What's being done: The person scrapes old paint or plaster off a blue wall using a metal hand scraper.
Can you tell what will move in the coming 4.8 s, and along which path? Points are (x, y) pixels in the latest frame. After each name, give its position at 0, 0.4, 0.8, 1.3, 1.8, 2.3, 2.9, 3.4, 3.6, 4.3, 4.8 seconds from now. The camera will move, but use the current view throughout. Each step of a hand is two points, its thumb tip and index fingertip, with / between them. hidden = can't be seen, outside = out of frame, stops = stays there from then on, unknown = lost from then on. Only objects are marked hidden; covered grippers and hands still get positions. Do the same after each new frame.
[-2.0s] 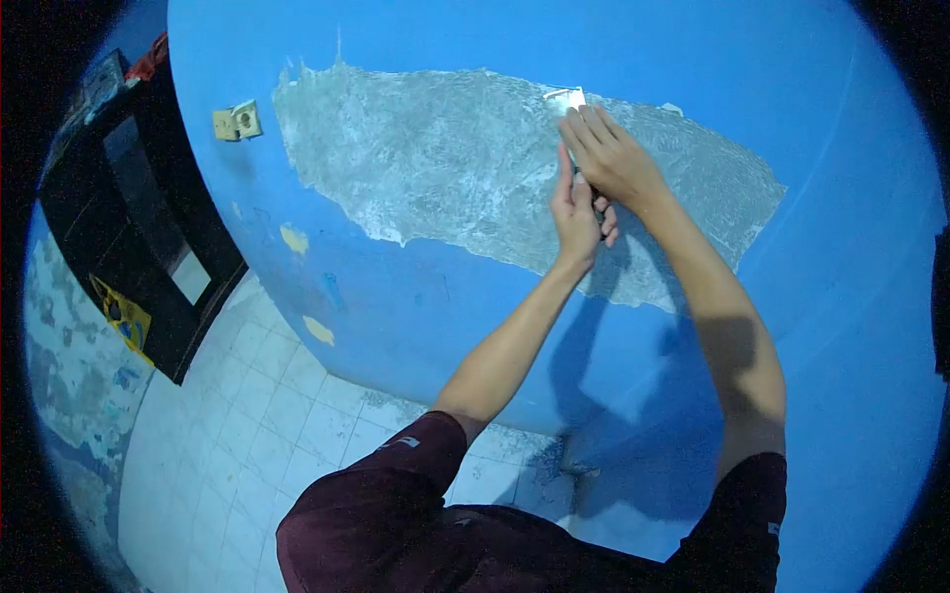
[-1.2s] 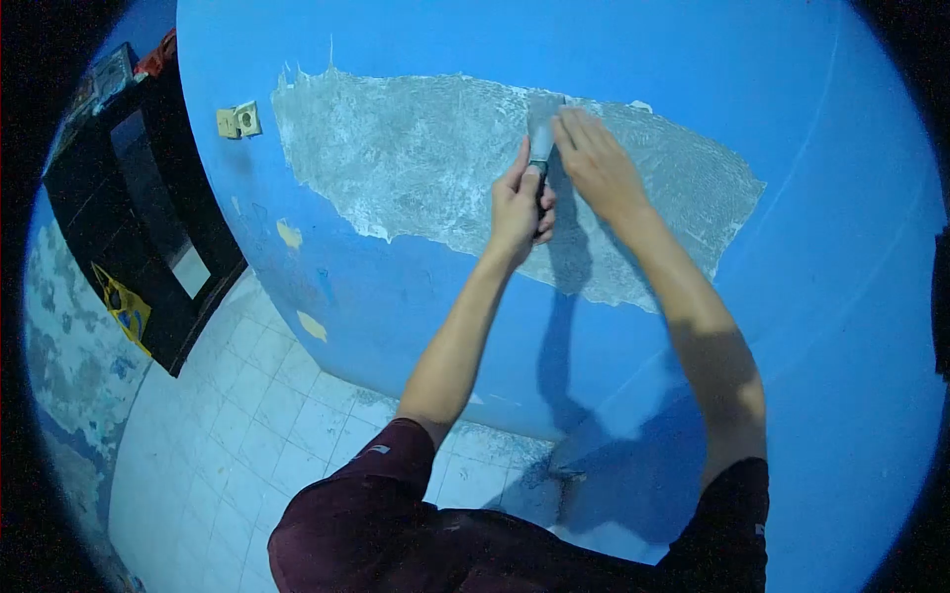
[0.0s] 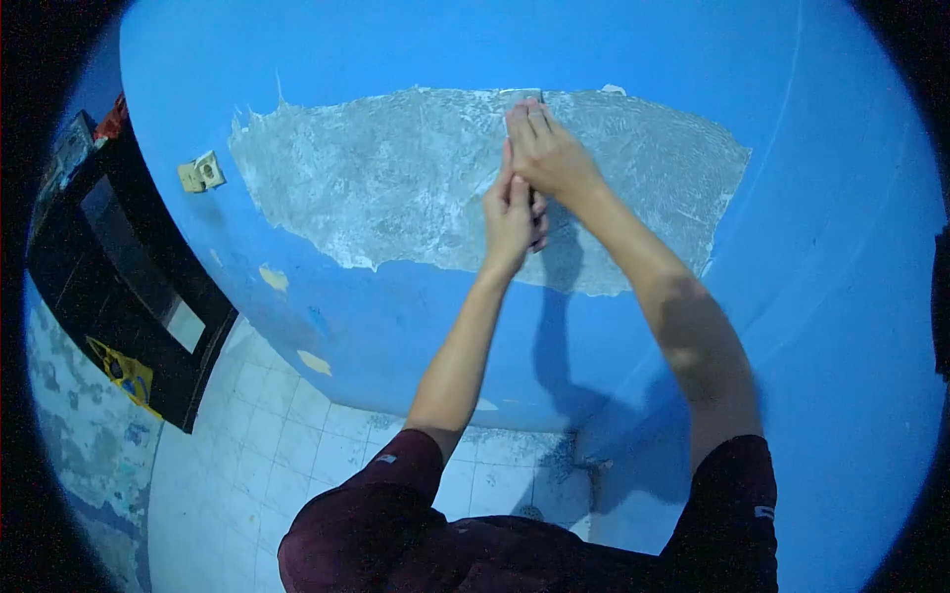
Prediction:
metal scraper with black handle: (527, 160) (562, 147) (516, 161) (473, 171) (471, 169) (465, 162) (479, 164) (519, 153) (522, 147) (541, 131) (546, 123)
left hand: (527, 174)/(514, 143) (558, 158)/(531, 130) (515, 168)/(490, 140) (463, 170)/(458, 140) (460, 165)/(461, 138) (459, 166)/(455, 137) (474, 170)/(465, 140) (518, 162)/(492, 136) (523, 157)/(495, 133) (544, 139)/(512, 122) (543, 126)/(511, 114)
right hand: (521, 140)/(520, 110) (600, 168)/(592, 132) (570, 158)/(553, 124) (475, 136)/(479, 115) (471, 137)/(479, 126) (466, 134)/(470, 106) (481, 132)/(477, 105) (551, 160)/(539, 120) (563, 165)/(556, 126) (590, 157)/(581, 126) (615, 146)/(607, 116)

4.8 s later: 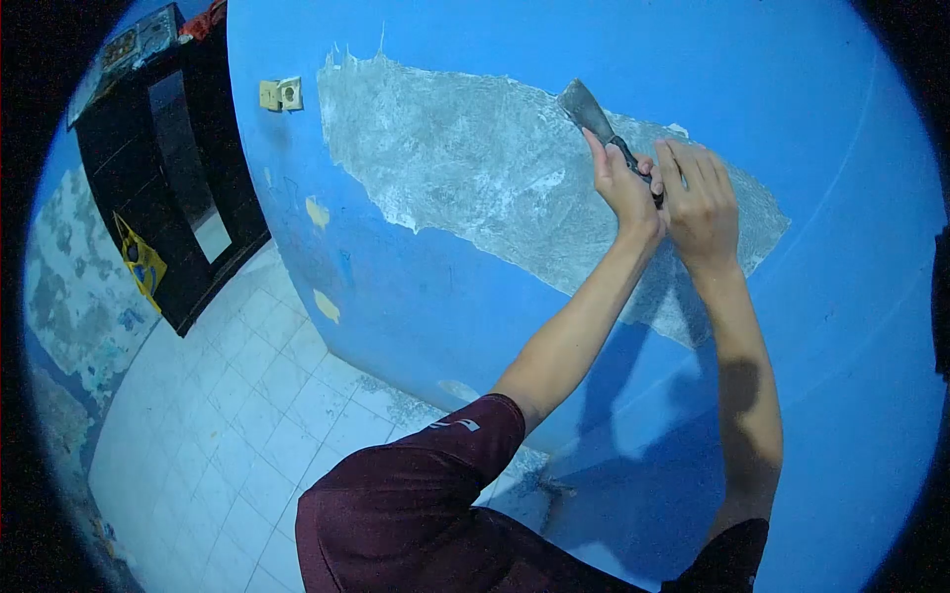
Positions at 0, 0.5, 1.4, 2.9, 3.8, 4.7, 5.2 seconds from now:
metal scraper with black handle: (612, 141) (610, 135) (548, 157) (530, 152) (603, 164) (603, 148) (596, 144)
left hand: (608, 142)/(583, 124) (599, 132)/(577, 116) (545, 157)/(537, 130) (525, 151)/(529, 127) (598, 171)/(575, 141) (593, 151)/(570, 130) (587, 146)/(565, 127)
right hand: (665, 174)/(664, 146) (666, 171)/(663, 137) (595, 149)/(587, 112) (545, 130)/(555, 104) (690, 97)/(693, 60) unknown

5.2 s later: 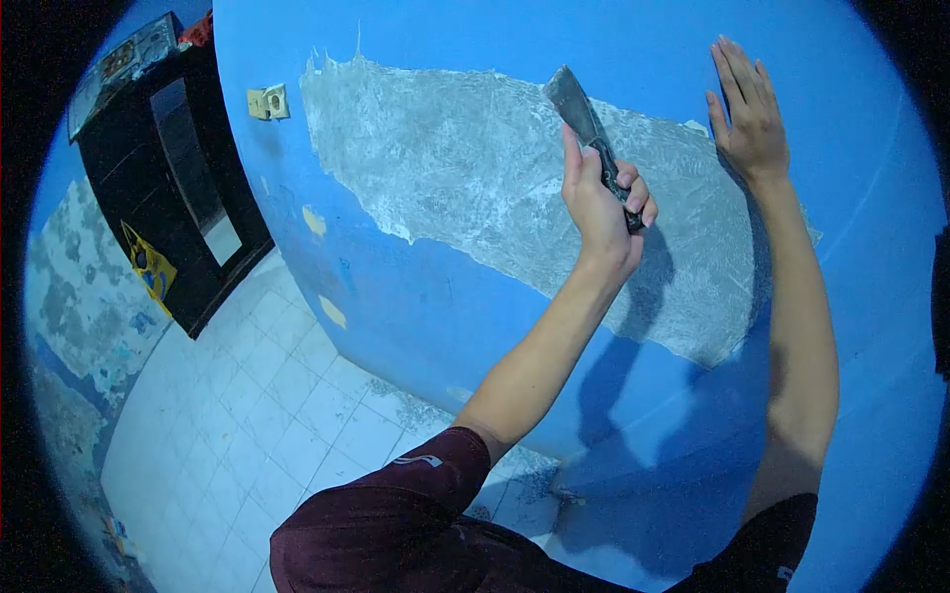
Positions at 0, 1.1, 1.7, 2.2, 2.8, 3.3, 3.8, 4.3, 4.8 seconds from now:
metal scraper with black handle: (598, 147) (498, 158) (503, 157) (509, 112) (516, 114) (396, 299) (292, 418) (278, 160) (283, 126)
left hand: (586, 150)/(561, 127) (490, 152)/(501, 123) (491, 159)/(497, 124) (497, 113)/(501, 83) (501, 107)/(503, 78) (392, 313)/(393, 285) (295, 421)/(300, 427) (268, 167)/(281, 146) (273, 125)/(286, 105)

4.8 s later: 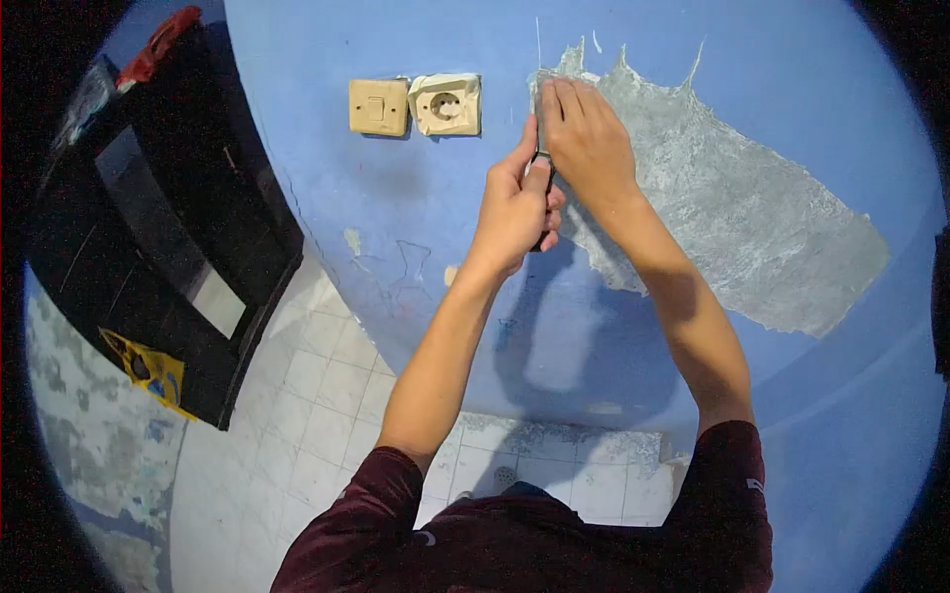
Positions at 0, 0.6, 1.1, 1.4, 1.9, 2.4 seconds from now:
metal scraper with black handle: (546, 160) (543, 152) (566, 153) (558, 151) (594, 148) (600, 182)
left hand: (549, 160)/(536, 119) (547, 155)/(537, 116) (566, 154)/(548, 113) (555, 155)/(536, 114) (594, 152)/(559, 116) (593, 188)/(558, 159)
right hand: (554, 117)/(557, 87) (554, 115)/(555, 83) (561, 115)/(556, 81) (561, 113)/(558, 78) (643, 154)/(633, 120) (672, 190)/(661, 163)

